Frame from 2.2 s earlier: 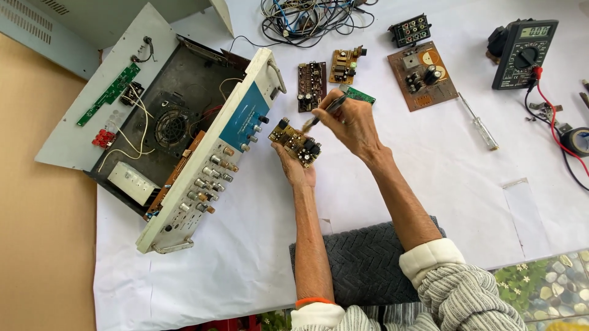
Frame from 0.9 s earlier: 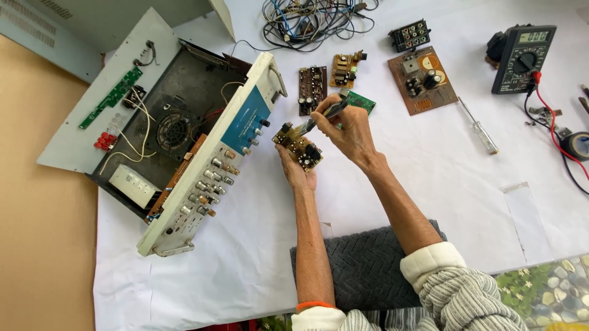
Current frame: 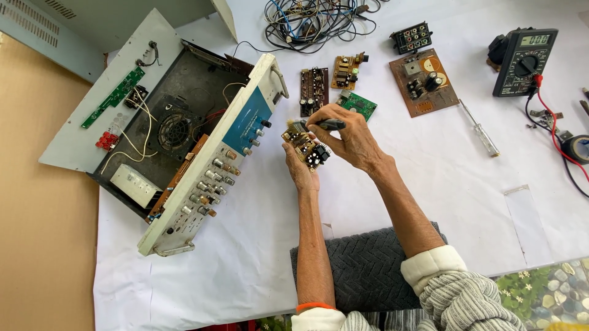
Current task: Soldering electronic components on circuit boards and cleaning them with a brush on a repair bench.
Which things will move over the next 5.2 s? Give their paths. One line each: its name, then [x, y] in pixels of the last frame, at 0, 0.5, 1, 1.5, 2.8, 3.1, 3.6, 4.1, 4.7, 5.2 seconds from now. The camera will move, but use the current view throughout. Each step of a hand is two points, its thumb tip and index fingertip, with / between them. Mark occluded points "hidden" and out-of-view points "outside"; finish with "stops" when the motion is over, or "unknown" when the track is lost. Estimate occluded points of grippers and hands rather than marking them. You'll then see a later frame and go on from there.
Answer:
yellow circuit board with black jacks: [306, 146] [296, 145] [296, 144] [296, 138] [293, 141] [295, 140] [299, 141] [291, 144] [284, 144] [285, 144]
black-handled cleaning brush: [318, 125] [326, 124] [320, 126] [327, 115] [327, 117] [323, 118] [326, 119] [326, 133] [312, 141] [330, 121]
left hand: [283, 144]/[300, 133] [278, 145]/[286, 133] [276, 145]/[282, 132] [283, 140]/[283, 126] [277, 145]/[281, 129] [279, 145]/[282, 129] [284, 143]/[285, 128] [273, 146]/[278, 131] [271, 148]/[275, 134] [270, 150]/[274, 134]
right hand: [309, 127]/[308, 126] [312, 124]/[314, 126] [311, 125]/[312, 127] [317, 118]/[319, 112] [315, 119]/[320, 116] [310, 123]/[312, 118] [318, 115]/[323, 114] [315, 136]/[319, 137] [302, 145]/[310, 148] [318, 119]/[322, 123]

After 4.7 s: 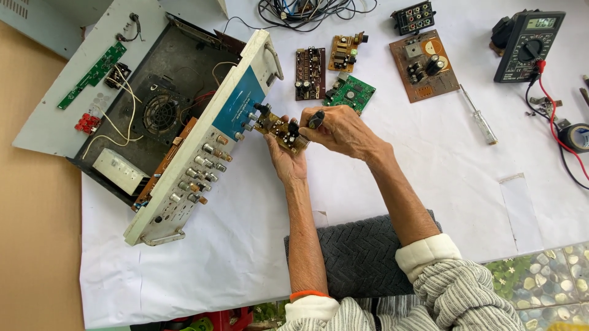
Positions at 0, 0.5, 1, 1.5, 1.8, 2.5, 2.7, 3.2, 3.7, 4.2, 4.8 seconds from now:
yellow circuit board with black jacks: [279, 130] [281, 129] [284, 129] [290, 127] [292, 127] [293, 127] [295, 125] [295, 124] [295, 124] [295, 122] [288, 124]
black-handled cleaning brush: [310, 127] [330, 105] [332, 103] [317, 110] [321, 103] [328, 99] [326, 100] [321, 109] [321, 111] [310, 115] [325, 102]
left hand: [265, 133]/[270, 118] [265, 136]/[268, 119] [270, 132]/[273, 115] [277, 128]/[277, 112] [277, 128]/[278, 112] [279, 128]/[283, 113] [278, 126]/[280, 110] [281, 125]/[279, 109] [281, 124]/[280, 111] [279, 125]/[277, 110] [274, 130]/[273, 114]
right hand: [299, 130]/[307, 134] [317, 103]/[321, 108] [319, 100]/[323, 104] [302, 111]/[308, 109] [311, 98]/[314, 97] [317, 93]/[321, 96] [314, 92]/[319, 97] [307, 111]/[306, 108] [303, 116]/[304, 114] [300, 121]/[299, 120] [312, 107]/[315, 104]

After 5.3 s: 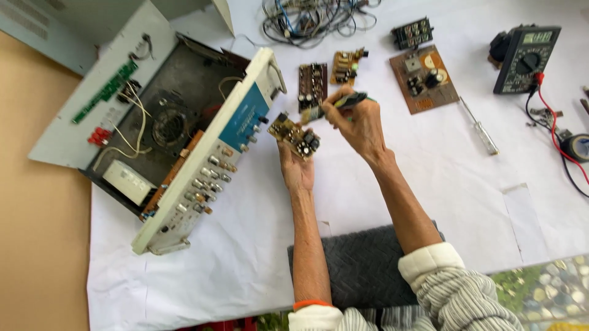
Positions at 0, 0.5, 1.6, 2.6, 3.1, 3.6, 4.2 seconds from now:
yellow circuit board with black jacks: [294, 137] [298, 135] [294, 135] [289, 136] [275, 140] [275, 140] [288, 136]
black-handled cleaning brush: [333, 107] [328, 108] [321, 117] [318, 130] [322, 120] [327, 110] [319, 121]
left hand: [280, 142]/[281, 125] [283, 141]/[285, 125] [281, 138]/[279, 124] [276, 141]/[276, 129] [260, 148]/[263, 133] [262, 147]/[264, 132] [277, 140]/[276, 124]
right hand: [323, 106]/[325, 105] [319, 106]/[322, 107] [311, 115]/[316, 118] [308, 133]/[311, 132] [314, 124]/[317, 125] [321, 108]/[321, 107] [308, 118]/[311, 123]

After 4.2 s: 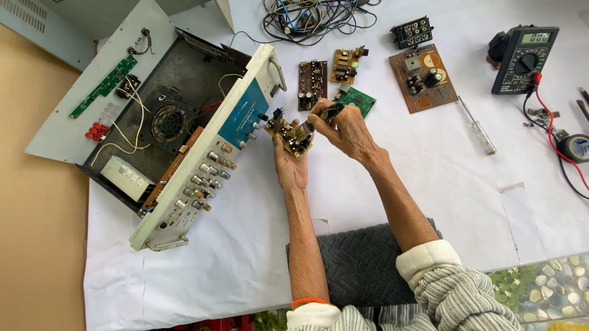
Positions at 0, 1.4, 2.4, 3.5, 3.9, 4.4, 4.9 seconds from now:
yellow circuit board with black jacks: [288, 133] [295, 128] [287, 131] [292, 132] [296, 133] [298, 131] [305, 133]
black-handled cleaning brush: [319, 119] [333, 109] [325, 122] [336, 106] [326, 111] [337, 100] [331, 104]
left hand: [277, 137]/[276, 121] [294, 134]/[287, 118] [278, 136]/[268, 124] [285, 137]/[281, 123] [289, 134]/[285, 121] [293, 135]/[286, 123] [300, 134]/[296, 122]
right hand: [309, 115]/[311, 120] [324, 102]/[325, 106] [314, 117]/[319, 123] [329, 94]/[326, 103] [319, 102]/[319, 107] [334, 91]/[329, 96] [326, 98]/[323, 99]

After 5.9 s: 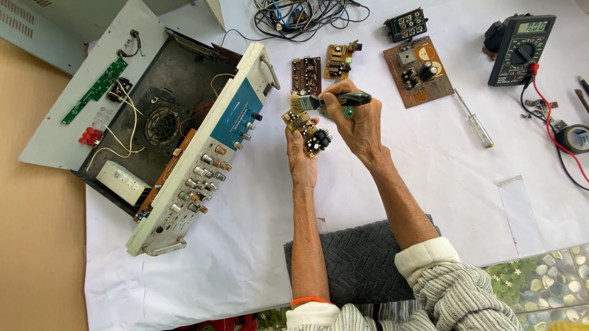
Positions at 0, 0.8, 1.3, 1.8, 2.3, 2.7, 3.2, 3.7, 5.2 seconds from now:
yellow circuit board with black jacks: [306, 131] [302, 121] [296, 128] [295, 133] [293, 135] [292, 135] [289, 132] [288, 131] [305, 121]
black-handled cleaning brush: [331, 100] [326, 107] [329, 104] [320, 108] [324, 105] [319, 111] [320, 110] [313, 114] hidden
left hand: [296, 132]/[293, 115] [299, 134]/[282, 116] [294, 136]/[280, 118] [291, 135]/[283, 124] [288, 135]/[279, 125] [287, 135]/[278, 124] [275, 138]/[274, 123] [278, 137]/[274, 126] [307, 133]/[297, 117]
right hand: [325, 92]/[323, 97] [319, 98]/[318, 103] [322, 94]/[322, 102] [314, 96]/[315, 103] [315, 97]/[315, 104] [311, 103]/[312, 108] [310, 105]/[310, 110] [308, 110]/[309, 109] unknown

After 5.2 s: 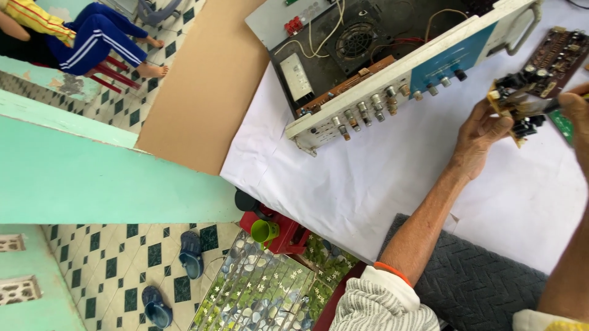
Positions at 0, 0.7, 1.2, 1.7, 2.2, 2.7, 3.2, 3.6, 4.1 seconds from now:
yellow circuit board with black jacks: [515, 109] [502, 107] [483, 109] [478, 109] [484, 110] [490, 111] [495, 113] stops
black-handled cleaning brush: hidden outside outside [567, 111] [586, 106] [574, 106] outside [588, 106] [585, 108]
left hand: [509, 122]/[505, 99] [491, 113]/[492, 91] [463, 112]/[483, 99] [457, 107]/[477, 102] [462, 106]/[481, 100] [467, 104]/[489, 101] [471, 104]/[495, 99] [474, 104]/[495, 102] [475, 103]/[499, 103]

